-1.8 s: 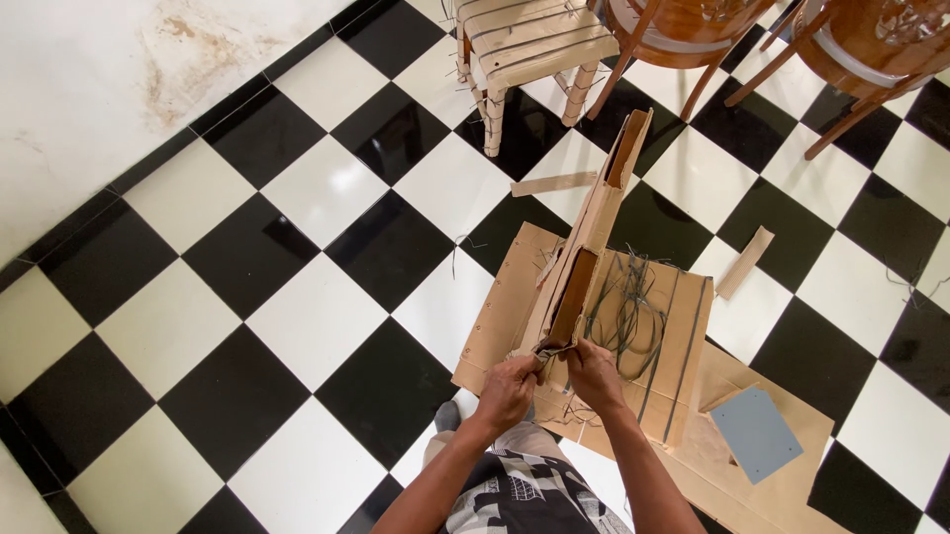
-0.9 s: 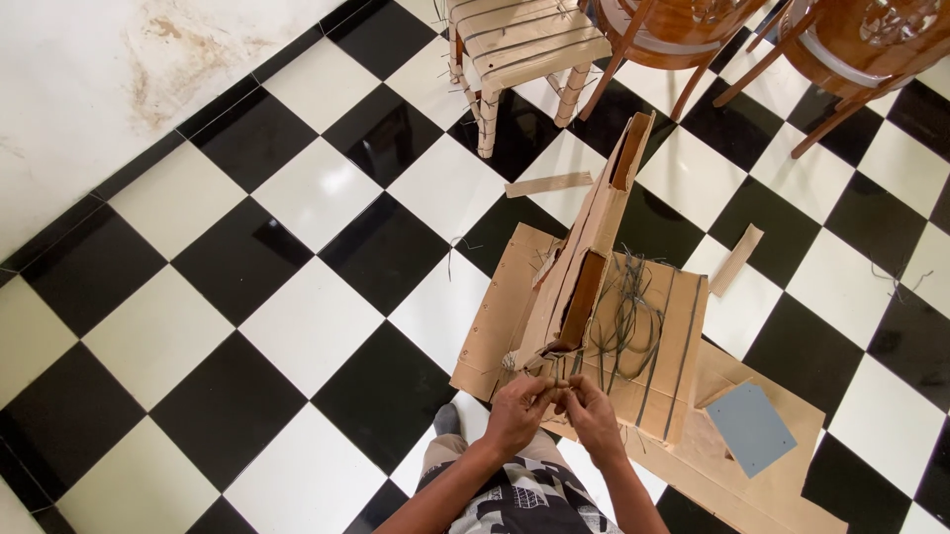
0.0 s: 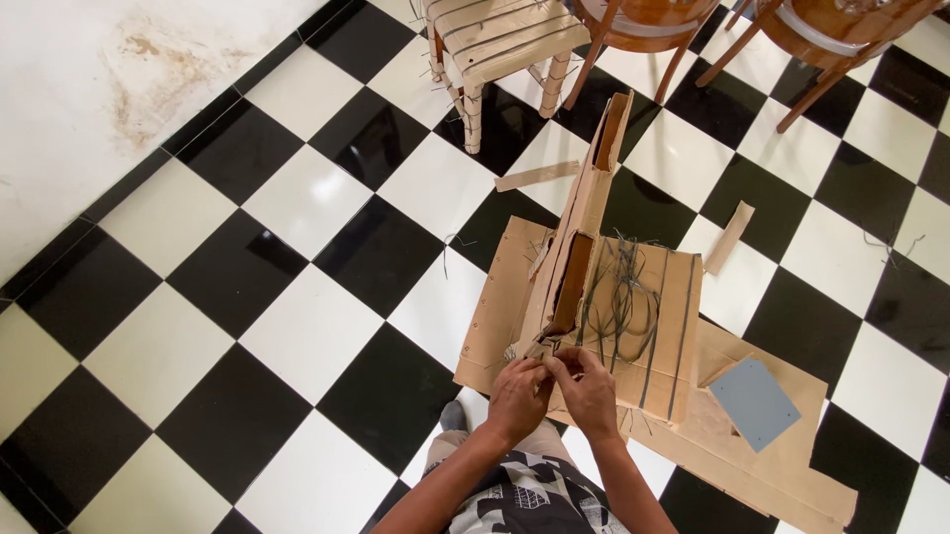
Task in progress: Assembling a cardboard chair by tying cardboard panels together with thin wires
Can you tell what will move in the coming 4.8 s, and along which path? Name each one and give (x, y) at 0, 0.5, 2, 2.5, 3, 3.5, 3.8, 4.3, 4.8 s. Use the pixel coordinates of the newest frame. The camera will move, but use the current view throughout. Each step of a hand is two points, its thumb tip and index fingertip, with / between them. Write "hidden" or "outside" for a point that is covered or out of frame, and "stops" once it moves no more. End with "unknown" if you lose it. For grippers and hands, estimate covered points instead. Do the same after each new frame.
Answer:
left hand: (554, 373)/(552, 380) (547, 374)/(546, 370) (547, 368)/(546, 366) (549, 357)/(554, 364) (548, 351)/(551, 357) (549, 353)/(552, 359) (548, 361)/(551, 358) (547, 359)/(551, 355) (544, 351)/(547, 344)

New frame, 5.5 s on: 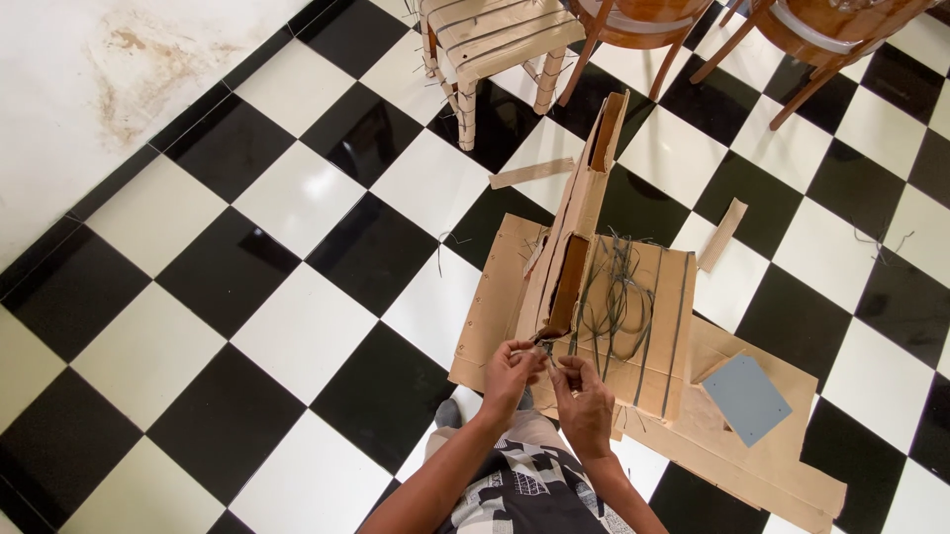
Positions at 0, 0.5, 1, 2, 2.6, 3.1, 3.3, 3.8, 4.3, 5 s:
grey plastic tie string: (542, 344) (544, 347) (548, 348) (540, 350) (522, 354) stops
grey plastic tie string: hidden hidden hidden hidden hidden (615, 336) (601, 350) (596, 352) (648, 318) (663, 402)
left hand: (536, 352)/(533, 346) (553, 360)/(553, 364) (554, 347)/(555, 355) (534, 373)/(536, 374) (460, 427)/(457, 426) (488, 420)/(480, 418) (557, 416)/(527, 415) (544, 421)/(516, 415) (524, 434)/(522, 432) (678, 413)/(685, 392)
right hand: (549, 374)/(560, 362) (552, 376)/(553, 367) (547, 379)/(549, 377) (536, 420)/(536, 417) (561, 433)/(559, 433) (594, 387)/(601, 380) (578, 407)/(582, 405) (571, 402)/(569, 400) (650, 326)/(645, 313) (691, 427)/(685, 419)

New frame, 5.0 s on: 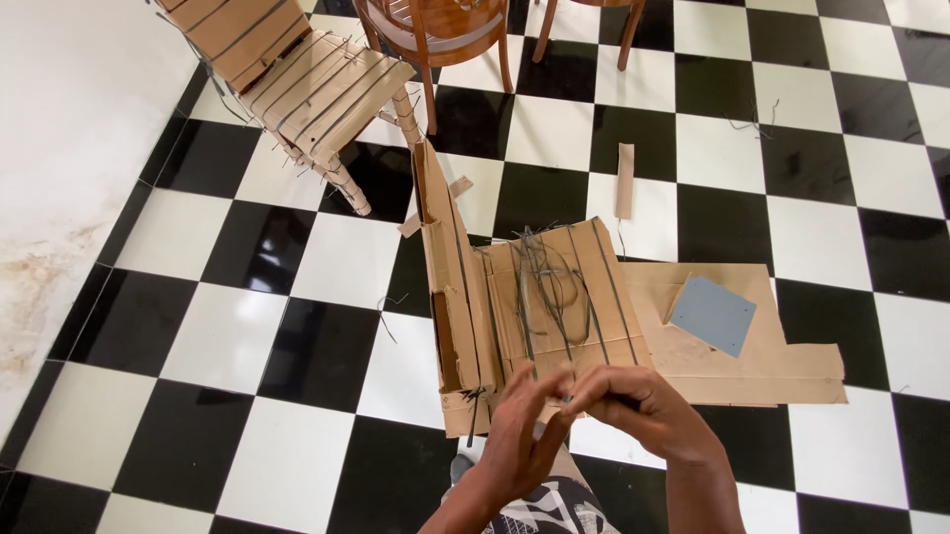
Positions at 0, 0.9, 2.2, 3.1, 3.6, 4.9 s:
grey plastic tie string: (561, 398) (480, 281) (444, 258) (467, 338) (476, 392) (478, 389)
left hand: (568, 407)/(573, 380) (410, 383)/(425, 369) (395, 254)/(402, 250) (426, 385)/(432, 380) (468, 403)/(476, 405) (487, 430)/(488, 416)
right hand: (589, 413)/(576, 410) (598, 290)/(587, 278) (472, 265)/(471, 244) (479, 375)/(473, 378) (487, 422)/(490, 426) (476, 392)/(472, 392)

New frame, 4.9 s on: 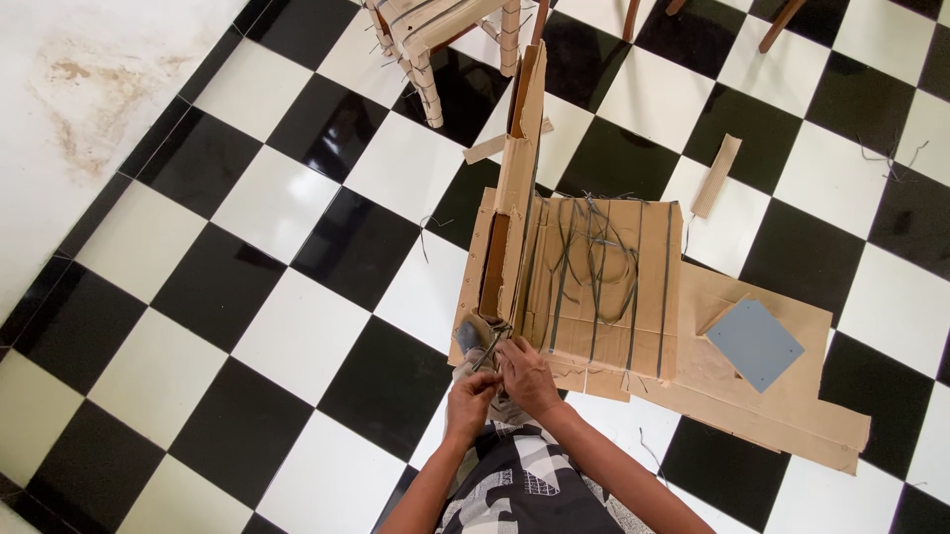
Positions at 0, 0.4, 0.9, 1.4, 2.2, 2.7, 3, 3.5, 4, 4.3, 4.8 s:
left hand: (499, 392)/(504, 379) (483, 371)/(487, 380) (488, 335)/(495, 346) (475, 331)/(494, 346) (473, 376)/(465, 400) (456, 374)/(435, 356) (494, 351)/(501, 371) (486, 350)/(480, 366) (460, 324)/(458, 336) (456, 306)/(455, 317) (450, 348)/(456, 363)
right hand: (499, 352)/(496, 351) (506, 367)/(499, 354) (494, 358)/(506, 366) (504, 352)/(501, 355) (502, 356)/(507, 366) (500, 360)/(505, 368) (502, 358)/(504, 369) (502, 361)/(498, 354) (527, 346)/(525, 344) (528, 353)/(526, 353) (524, 370)/(524, 369)

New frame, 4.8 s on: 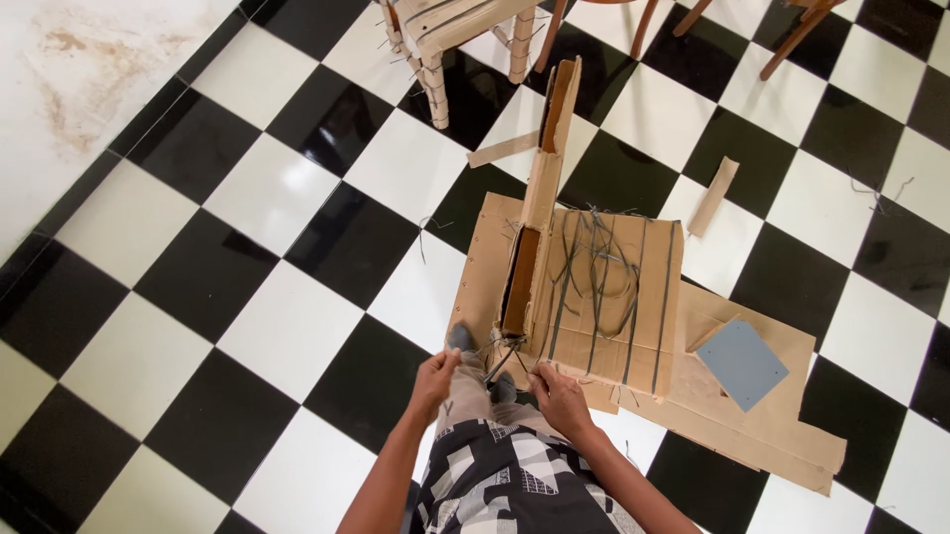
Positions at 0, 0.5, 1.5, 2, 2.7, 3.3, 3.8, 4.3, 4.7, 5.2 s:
grey plastic tie string: (505, 353) (511, 374) (496, 366) (493, 358) (503, 355) (504, 358) (505, 349) (510, 352) (511, 362) (504, 370)
left hand: (457, 352)/(461, 367) (515, 394)/(514, 402) (496, 374)/(502, 390) (484, 357)/(494, 363) (498, 352)/(502, 353) (499, 369)/(499, 367) (476, 336)/(465, 346) (469, 330)/(460, 336) (486, 353)/(484, 348) (518, 385)/(510, 379)
right hand: (530, 380)/(530, 379) (516, 367)/(506, 380) (509, 372)/(507, 369) (505, 374)/(503, 372) (516, 361)/(515, 366) (516, 363)/(515, 363) (528, 362)/(526, 361) (533, 376)/(532, 375) (529, 395)/(530, 397) (521, 416)/(515, 413)

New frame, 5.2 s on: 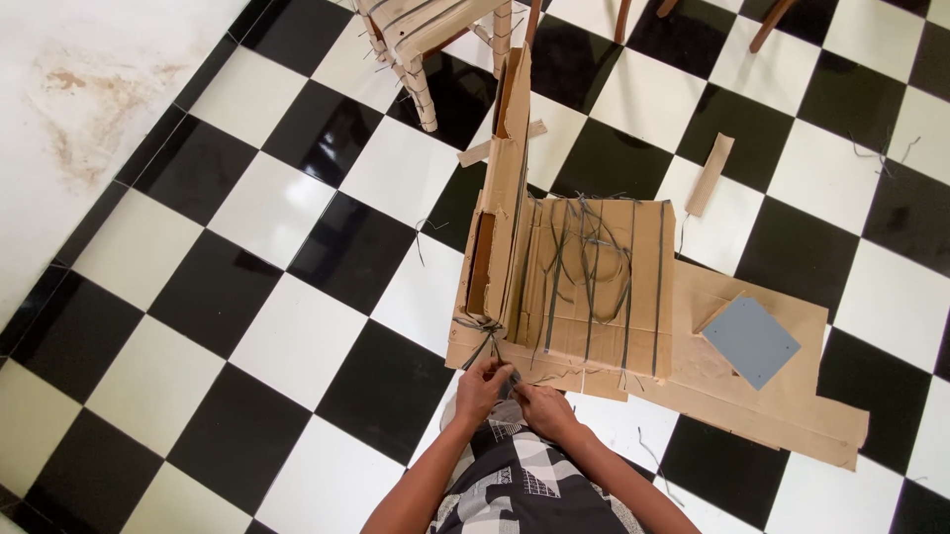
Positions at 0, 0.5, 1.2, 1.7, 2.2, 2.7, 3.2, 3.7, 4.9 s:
grey plastic tie string: (497, 353) (496, 353) (499, 359) (494, 348) (479, 343) (462, 281) (465, 252) (479, 240) (479, 240)
grey plastic tie string: hidden hidden hidden hidden (562, 297) (563, 298) (578, 286) (556, 315) (563, 207)
left hand: (514, 368)/(508, 363) (491, 409)/(493, 404) (491, 413)/(492, 402) (498, 352)/(499, 350) (492, 358)/(492, 364) (484, 363)/(486, 363) (490, 350)/(493, 352) (512, 372)/(514, 375) unknown
right hand: (521, 398)/(516, 396) (514, 408)/(514, 411) (511, 426)/(510, 429) (504, 413)/(504, 415) (527, 360)/(530, 347) (562, 311)/(573, 303) (580, 308)/(582, 306) (563, 343)/(562, 340) (574, 192)/(569, 187)

